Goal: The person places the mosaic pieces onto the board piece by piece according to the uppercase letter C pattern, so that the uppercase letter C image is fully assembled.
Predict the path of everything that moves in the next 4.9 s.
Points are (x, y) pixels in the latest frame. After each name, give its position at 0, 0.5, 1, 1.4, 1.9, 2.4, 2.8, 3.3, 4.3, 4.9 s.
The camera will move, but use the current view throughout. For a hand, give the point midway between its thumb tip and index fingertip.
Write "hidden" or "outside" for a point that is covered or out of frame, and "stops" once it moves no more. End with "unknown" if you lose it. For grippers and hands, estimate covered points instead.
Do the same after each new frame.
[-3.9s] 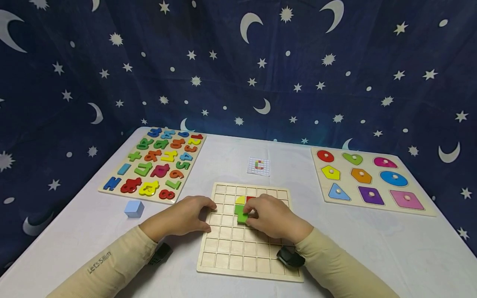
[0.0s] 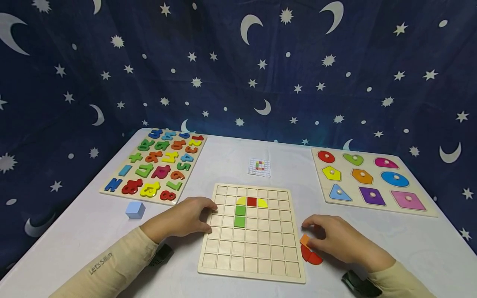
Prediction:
red quarter-circle tile: (306, 252) (304, 249) (302, 236) (302, 227) (301, 225) (301, 222) (302, 219) (288, 215) (255, 223) (243, 230)
orange square tile: (305, 240) (306, 241) (308, 231) hidden hidden hidden hidden hidden (313, 226) (313, 226)
red quarter-circle tile: (315, 259) (315, 262) (313, 250) (309, 244) (307, 239) stops
right hand: (305, 238) (301, 245) (300, 233) (301, 229) (301, 227) (303, 224) (303, 221) (291, 218) (259, 226) (246, 232)

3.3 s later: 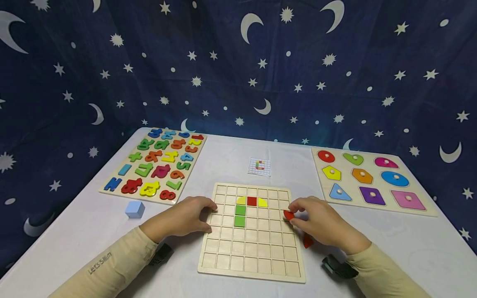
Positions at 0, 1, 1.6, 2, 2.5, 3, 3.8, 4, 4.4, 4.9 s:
red quarter-circle tile: (288, 215) (255, 222) (243, 230) (241, 233) stops
right hand: (291, 218) (259, 225) (246, 232) (245, 236) (243, 234) (243, 234) (243, 236) (243, 237) (242, 236) (245, 233)

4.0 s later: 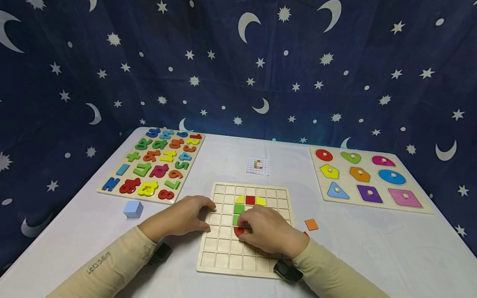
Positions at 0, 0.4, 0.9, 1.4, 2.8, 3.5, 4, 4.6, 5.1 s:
orange square tile: (312, 224) (312, 224) (312, 224) (312, 224) (312, 224) (312, 224) (308, 223) (291, 220) (274, 223)
right hand: (241, 235) (240, 234) (244, 231) (267, 224) (310, 231) (314, 227) (312, 226) (295, 224) (279, 224)

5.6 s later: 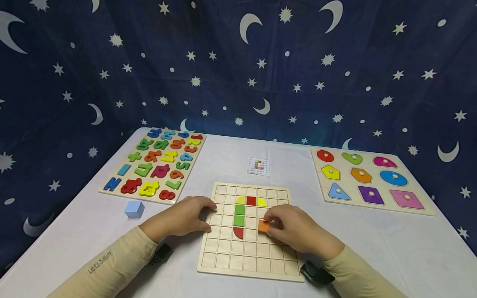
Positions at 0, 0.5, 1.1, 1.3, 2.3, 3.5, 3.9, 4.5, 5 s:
orange square tile: (264, 226) (255, 231) (254, 229) (253, 228) (251, 235) stops
right hand: (268, 228) (260, 232) (258, 229) (257, 229) (256, 236) (253, 234) (267, 228) (301, 235) (308, 234)

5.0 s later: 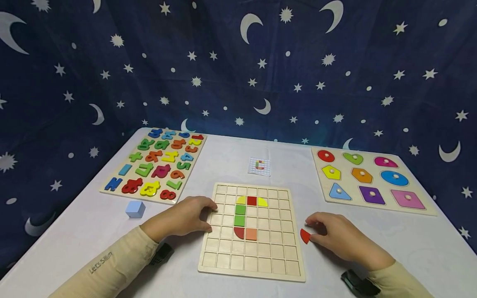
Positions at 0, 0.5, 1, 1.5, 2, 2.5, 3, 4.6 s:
red quarter-circle tile: (305, 236) (304, 232) (303, 226) (301, 225) (301, 224) (291, 222) (273, 227) (263, 234)
right hand: (309, 234) (304, 235) (309, 228) (300, 227) (299, 226) (289, 224) (271, 230) (265, 234)

